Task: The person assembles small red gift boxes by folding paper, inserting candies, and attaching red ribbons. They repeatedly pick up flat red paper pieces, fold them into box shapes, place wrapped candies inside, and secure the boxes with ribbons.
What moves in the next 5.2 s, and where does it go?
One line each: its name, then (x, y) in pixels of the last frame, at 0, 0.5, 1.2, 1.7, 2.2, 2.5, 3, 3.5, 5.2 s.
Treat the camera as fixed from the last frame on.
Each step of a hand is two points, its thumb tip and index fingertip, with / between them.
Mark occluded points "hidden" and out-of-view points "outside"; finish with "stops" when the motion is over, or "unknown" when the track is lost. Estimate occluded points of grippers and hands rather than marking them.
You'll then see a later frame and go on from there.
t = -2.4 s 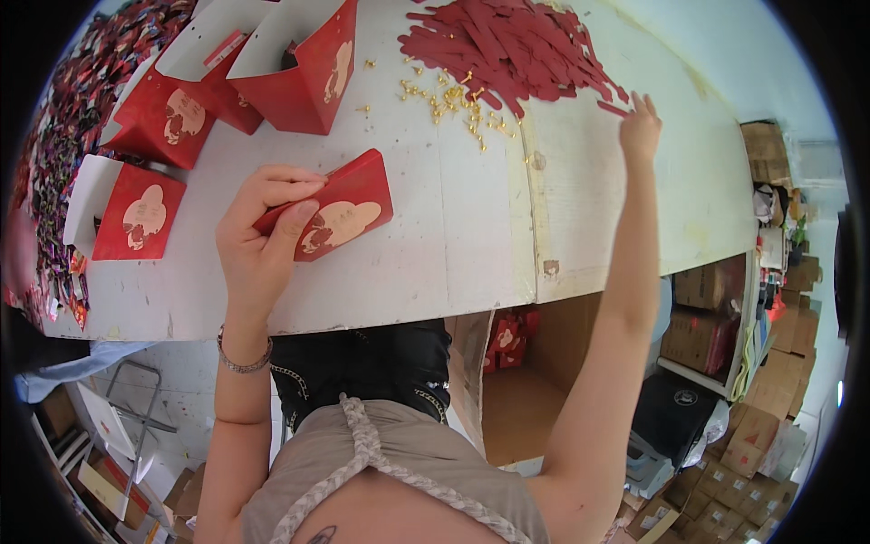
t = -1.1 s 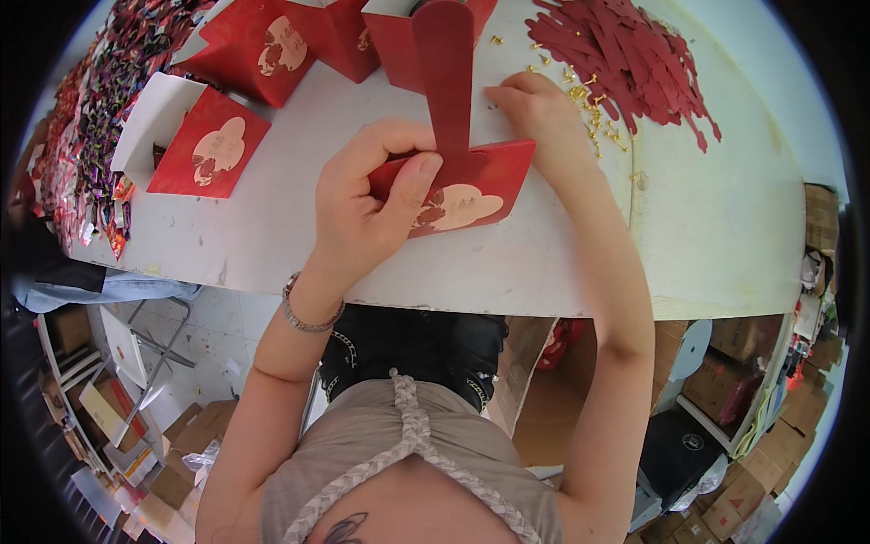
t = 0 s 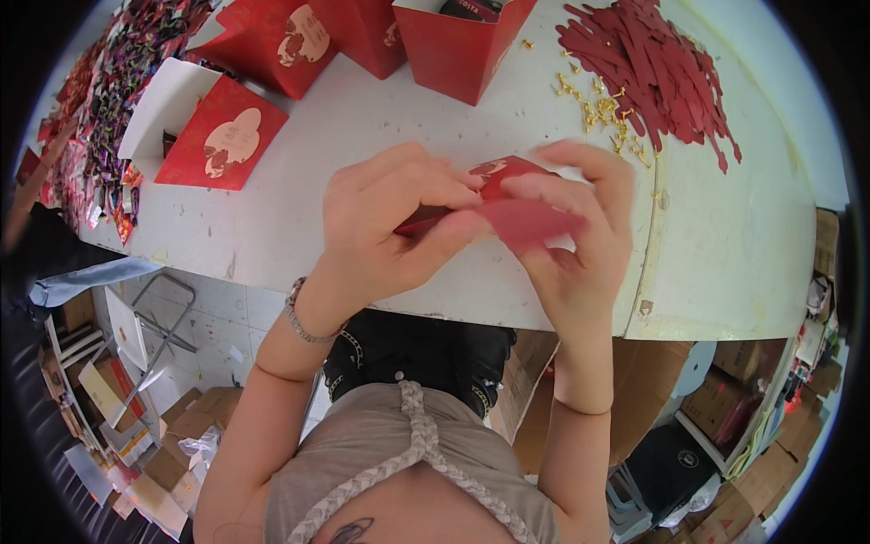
red gift box: (496, 190) (437, 202) (446, 194) (430, 197) (438, 206) (443, 242) (473, 239) (590, 423) hidden
red gift box: (207, 128) (207, 128) (207, 128) (207, 128) (207, 128) (207, 128) (207, 128) (221, 130) (464, 238)
dark red ribbon strap: (530, 222) (427, 181) (399, 206) (393, 265) (415, 264) (442, 225) (491, 219) (562, 400) hidden
left hand: (478, 217)/(471, 194) (424, 130)/(473, 99) (437, 178)/(451, 158) (434, 230)/(457, 208) (430, 239)/(450, 208) (430, 224)/(443, 195) (449, 234)/(452, 217) (237, 170)/(182, 144) (446, 207)/(434, 151)
right hand: (497, 205)/(532, 173) (466, 240)/(500, 225) (467, 243)/(503, 221) (467, 240)/(499, 211) (467, 249)/(489, 221) (491, 231)/(497, 202) (488, 244)/(492, 227) (612, 360)/(635, 326) (505, 222)/(542, 185)

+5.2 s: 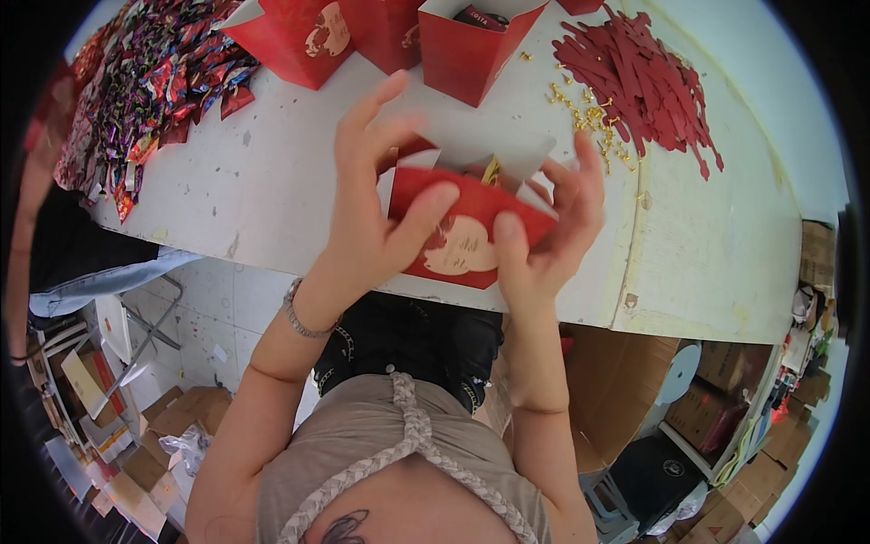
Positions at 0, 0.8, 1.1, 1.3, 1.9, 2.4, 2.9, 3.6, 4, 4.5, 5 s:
red gift box: (469, 211) (470, 229) (472, 238) (472, 242) (469, 242) (440, 237) (441, 246) (476, 267) (449, 274) (457, 231) (456, 228)
left hand: (455, 181)/(448, 132) (436, 272)/(425, 260) (443, 282)/(436, 268) (449, 296)/(438, 282) (446, 162)/(457, 136) (457, 148)/(467, 137) (449, 157)/(449, 155) (420, 220)/(415, 83) (420, 346)/(387, 251) (446, 189)/(423, 175) (449, 159)/(458, 149)
right hand: (503, 203)/(537, 168) (454, 267)/(474, 270) (451, 266)/(475, 275) (461, 279)/(481, 281) (506, 235)/(509, 229) (478, 193)/(493, 200) (514, 192)/(504, 172) (669, 252)/(648, 225) (478, 332)/(514, 274) (510, 212)/(551, 206) (516, 183)/(523, 161)

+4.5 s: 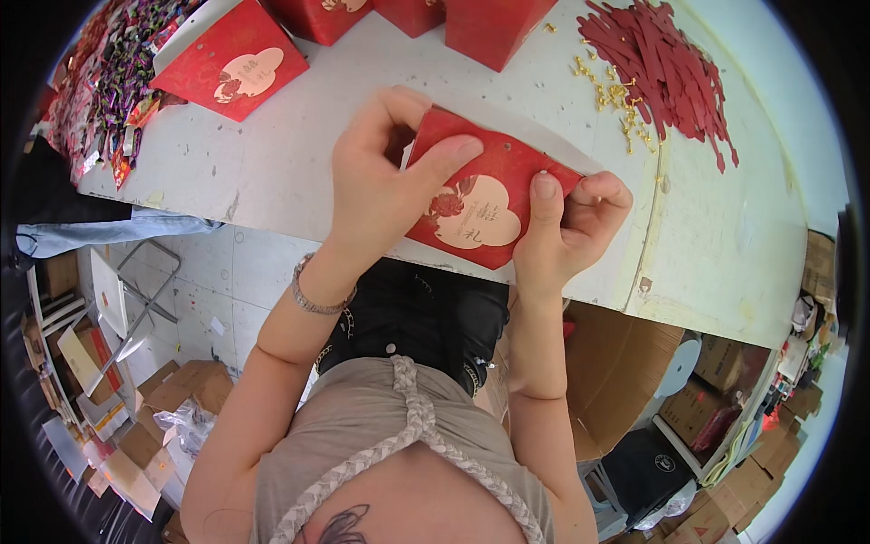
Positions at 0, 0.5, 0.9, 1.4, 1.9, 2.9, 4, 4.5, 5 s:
red gift box: (483, 188) (481, 185) (476, 196) (562, 125) (534, 145) (539, 135) (547, 131) (566, 111) (505, 119)
dark red ribbon strap: hidden hidden hidden hidden hidden (682, 118) (525, 57) (545, 222) (542, 102)
left hand: (468, 147)/(444, 131) (474, 115)/(483, 106) (456, 121)/(480, 122) (526, 161)/(514, 91) (485, 140)/(514, 129) (500, 118)/(512, 115) (510, 127)/(508, 119) (508, 156)/(521, 130) (514, 147)/(508, 123)
right hand: (535, 177)/(578, 174) (541, 148)/(551, 125) (538, 161)/(526, 147) (494, 185)/(500, 142) (632, 55)/(628, 48) (667, 121)/(675, 109) (539, 178)/(555, 164) (527, 166)/(546, 155) (516, 155)/(547, 124)

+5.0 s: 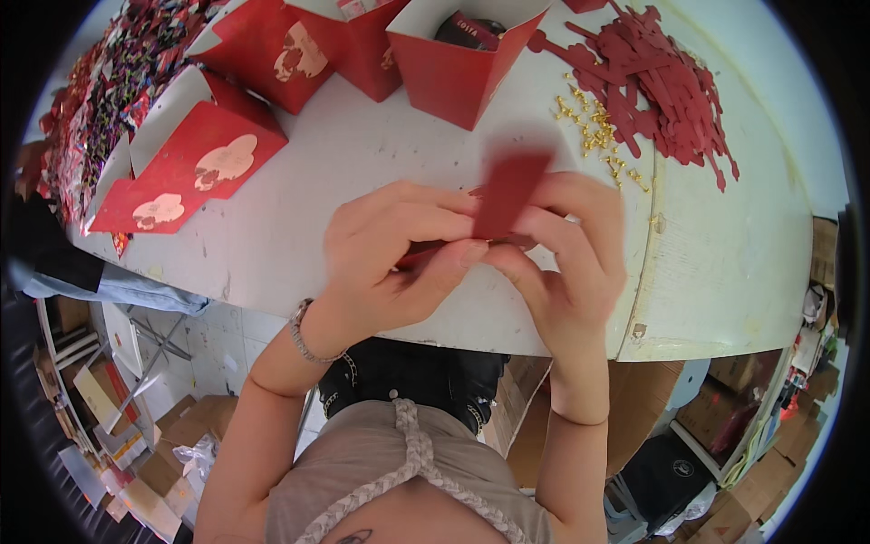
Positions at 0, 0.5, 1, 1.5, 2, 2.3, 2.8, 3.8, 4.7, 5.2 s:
red gift box: (455, 248) (441, 225) (473, 213) (472, 212) (478, 209) (476, 209) (480, 208) (470, 220) (468, 232) (472, 280)
dark red ribbon strap: (510, 188) (479, 199) (425, 243) (427, 240) (437, 217) (428, 229) (426, 231) (442, 288) (442, 267) (505, 268)
small gold fastener pin: hidden hidden hidden hidden (466, 231) (465, 232) (467, 232) (479, 245) hidden hidden
left hand: (481, 243)/(471, 224) (448, 134)/(512, 118) (435, 213)/(439, 201) (439, 212)/(443, 204) (446, 194)/(446, 209) (445, 197)/(442, 208) (440, 205)/(446, 205) (446, 284)/(451, 240) (436, 255)/(450, 232) (462, 260)/(473, 241)
right hand: (486, 246)/(515, 215) (469, 264)/(500, 237) (471, 267)/(505, 239) (464, 267)/(502, 234) (471, 267)/(507, 235) (473, 269)/(506, 239) (466, 270)/(504, 236) (473, 289)/(491, 261) (464, 279)/(491, 244) (484, 275)/(488, 246)

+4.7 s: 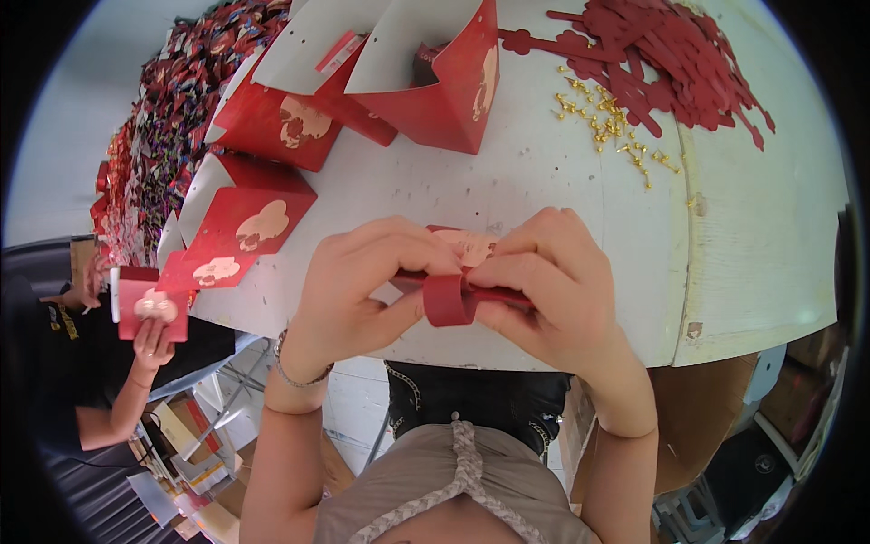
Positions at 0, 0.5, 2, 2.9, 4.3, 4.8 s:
red gift box: (469, 262) (478, 308) hidden hidden hidden hidden
red gift box: (249, 211) (249, 211) (492, 278) (496, 278) (481, 307) (464, 199)
dark red ribbon strap: (447, 299) (507, 293) hidden hidden hidden hidden
left hand: (444, 288)/(449, 265) (470, 289)/(473, 271) (460, 340)/(395, 212) (437, 244)/(429, 215) (443, 275)/(451, 267) (463, 275)/(431, 228)
right hand: (476, 308)/(486, 272) (492, 302)/(477, 276) (571, 352)/(600, 294) (531, 270)/(530, 245) (501, 288)/(493, 262) (478, 276)/(491, 260)

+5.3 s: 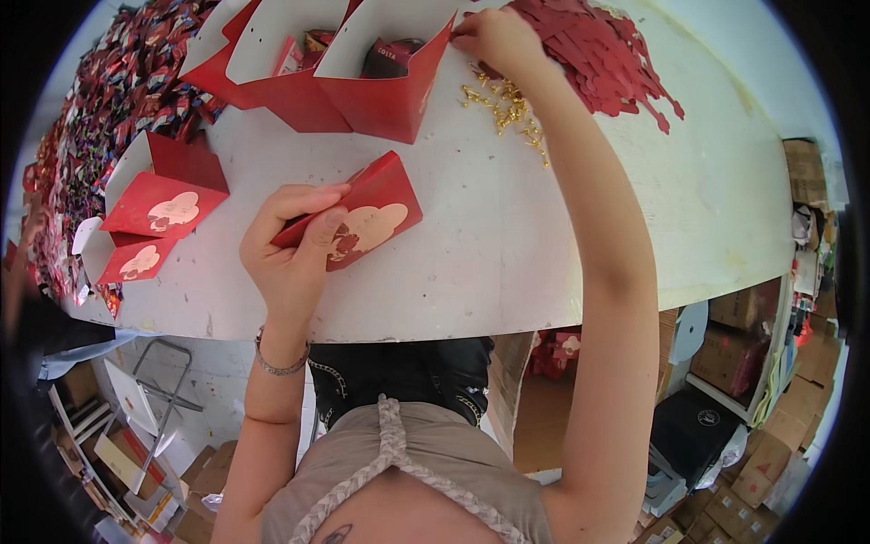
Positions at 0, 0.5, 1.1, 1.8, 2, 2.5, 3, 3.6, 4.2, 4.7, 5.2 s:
red gift box: (360, 215) (383, 210) (386, 212) (384, 196) (381, 195) (388, 196) (310, 207) (365, 198) (358, 196) (361, 197) (366, 197)
dark red ribbon strap: (465, 30) (429, 232) (379, 268) (343, 295) (363, 305) (393, 302) (397, 101) (314, 245) (307, 239) (314, 257) (329, 269)
left hand: (333, 208)/(330, 196) (356, 209)/(366, 197) (351, 210)/(343, 203) (355, 215)/(350, 198) (356, 218)/(352, 196) (365, 233)/(352, 214) (339, 188)/(342, 178) (319, 223)/(330, 195) (311, 216)/(316, 196) (320, 234)/(321, 215) (350, 266)/(348, 213)
right hand: (464, 39)/(473, 34) (480, 234)/(478, 225) (594, 166)/(602, 154) (387, 250)/(387, 230) (387, 251)/(382, 229) (402, 256)/(381, 225) (372, 239)/(391, 207) (372, 260)/(388, 232) (354, 263)/(380, 228) (355, 264)/(380, 227) (373, 267)/(381, 232)

